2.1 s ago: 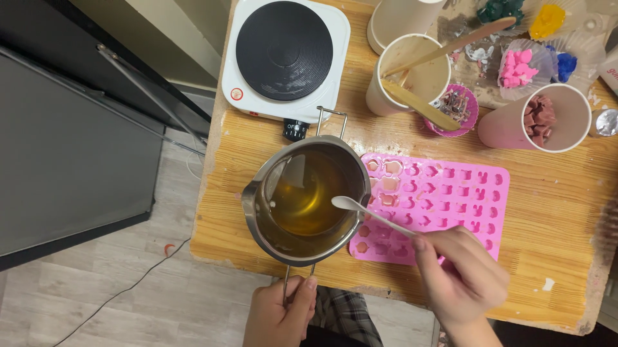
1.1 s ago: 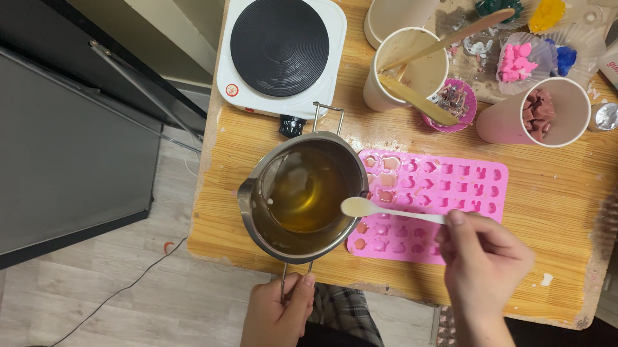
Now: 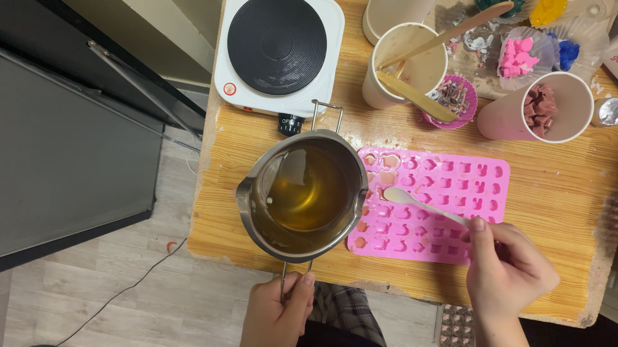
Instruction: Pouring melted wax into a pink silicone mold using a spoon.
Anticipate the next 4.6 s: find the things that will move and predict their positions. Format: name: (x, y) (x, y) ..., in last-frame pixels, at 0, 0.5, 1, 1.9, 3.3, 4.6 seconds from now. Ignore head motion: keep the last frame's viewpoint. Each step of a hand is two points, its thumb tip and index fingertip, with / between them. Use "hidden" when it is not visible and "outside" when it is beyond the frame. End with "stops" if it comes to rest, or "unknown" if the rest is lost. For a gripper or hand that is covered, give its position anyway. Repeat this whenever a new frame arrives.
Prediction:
white plastic spoon: (432, 209) (428, 214) (430, 220) (359, 211) (431, 226) (423, 235)
right hand: (479, 220)/(473, 231) (466, 232)/(474, 237) (487, 242)/(478, 250) (401, 212)/(401, 219) (483, 236)/(476, 241) (454, 264)/(465, 259)

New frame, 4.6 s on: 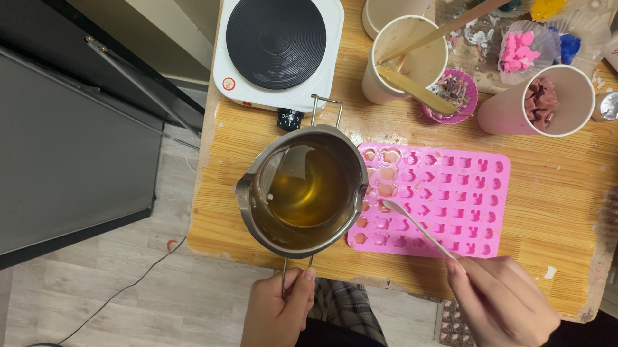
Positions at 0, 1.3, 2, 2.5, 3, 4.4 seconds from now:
white plastic spoon: (422, 229) (356, 209) (368, 209) (369, 211) (379, 216) (404, 210)
steel melting pot with wire handle: (303, 191) (304, 192) (306, 192) (311, 195) (306, 203) (296, 200)
left hand: (309, 270)/(308, 304) (310, 272)/(308, 303) (310, 260)/(309, 285) (315, 254)/(315, 273) (313, 256)/(313, 277) (308, 253)/(309, 273)
right hand: (453, 258)/(463, 253) (401, 205)/(395, 215) (408, 210)/(400, 217) (406, 210)/(397, 218) (415, 215)/(407, 222) (431, 209)/(430, 210)

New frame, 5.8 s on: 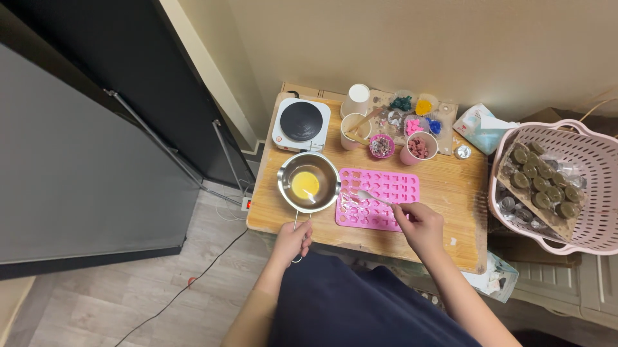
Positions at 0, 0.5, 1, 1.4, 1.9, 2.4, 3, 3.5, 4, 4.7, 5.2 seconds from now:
white plastic spoon: (380, 200) (347, 189) (339, 191) (335, 192) (332, 193) (340, 193) (366, 201) (378, 212) (372, 212) (363, 213) (342, 187)
right hand: (395, 207)/(399, 209) (365, 192)/(366, 193) (357, 191)/(358, 197) (355, 189)/(356, 198) (352, 190)/(353, 199) (361, 191)/(360, 198) (391, 202)/(389, 212) (399, 215)/(397, 223) (391, 214)/(393, 218) (376, 221)/(382, 222) (356, 188)/(359, 189)

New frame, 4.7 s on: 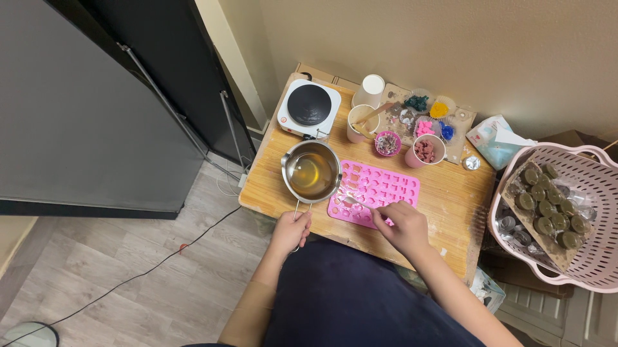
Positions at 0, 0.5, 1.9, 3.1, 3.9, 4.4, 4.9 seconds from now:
white plastic spoon: (361, 204) (340, 179) (344, 183) (371, 206) (365, 206) (359, 183) (339, 179)
right hand: (373, 212)/(379, 213) (355, 181)/(358, 182) (367, 182)/(366, 191) (390, 209)/(390, 213) (379, 215)/(383, 216) (379, 188)/(381, 190) (358, 178)/(360, 183)

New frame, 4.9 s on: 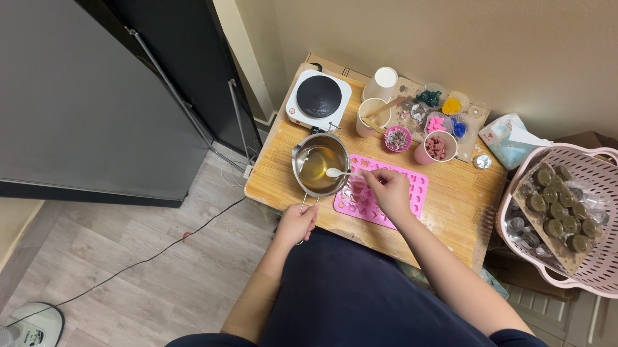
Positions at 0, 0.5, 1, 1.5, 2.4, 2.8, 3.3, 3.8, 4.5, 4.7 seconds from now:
white plastic spoon: (347, 173) (340, 180) (346, 178) (366, 191) (371, 208) (370, 208) (359, 174) (345, 174) (350, 179) (354, 181)
right hand: (365, 173)/(367, 178) (362, 177)/(362, 186) (368, 176)/(366, 185) (390, 192)/(388, 201) (387, 215)/(389, 216) (384, 217)/(389, 219) (379, 178)/(381, 178) (363, 174)/(366, 177) (372, 178)/(370, 185) (379, 180)/(377, 188)

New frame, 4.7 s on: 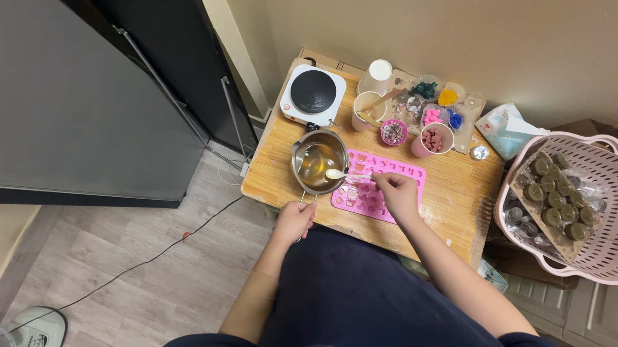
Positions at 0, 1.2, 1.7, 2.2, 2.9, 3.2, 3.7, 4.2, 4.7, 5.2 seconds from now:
white plastic spoon: (351, 176) (369, 204) (368, 205) (368, 183) (344, 174) stops
right hand: (375, 175)/(373, 183) (389, 207)/(391, 207) (383, 213)/(387, 213) (389, 189)/(390, 190) (364, 171)/(366, 181) stops

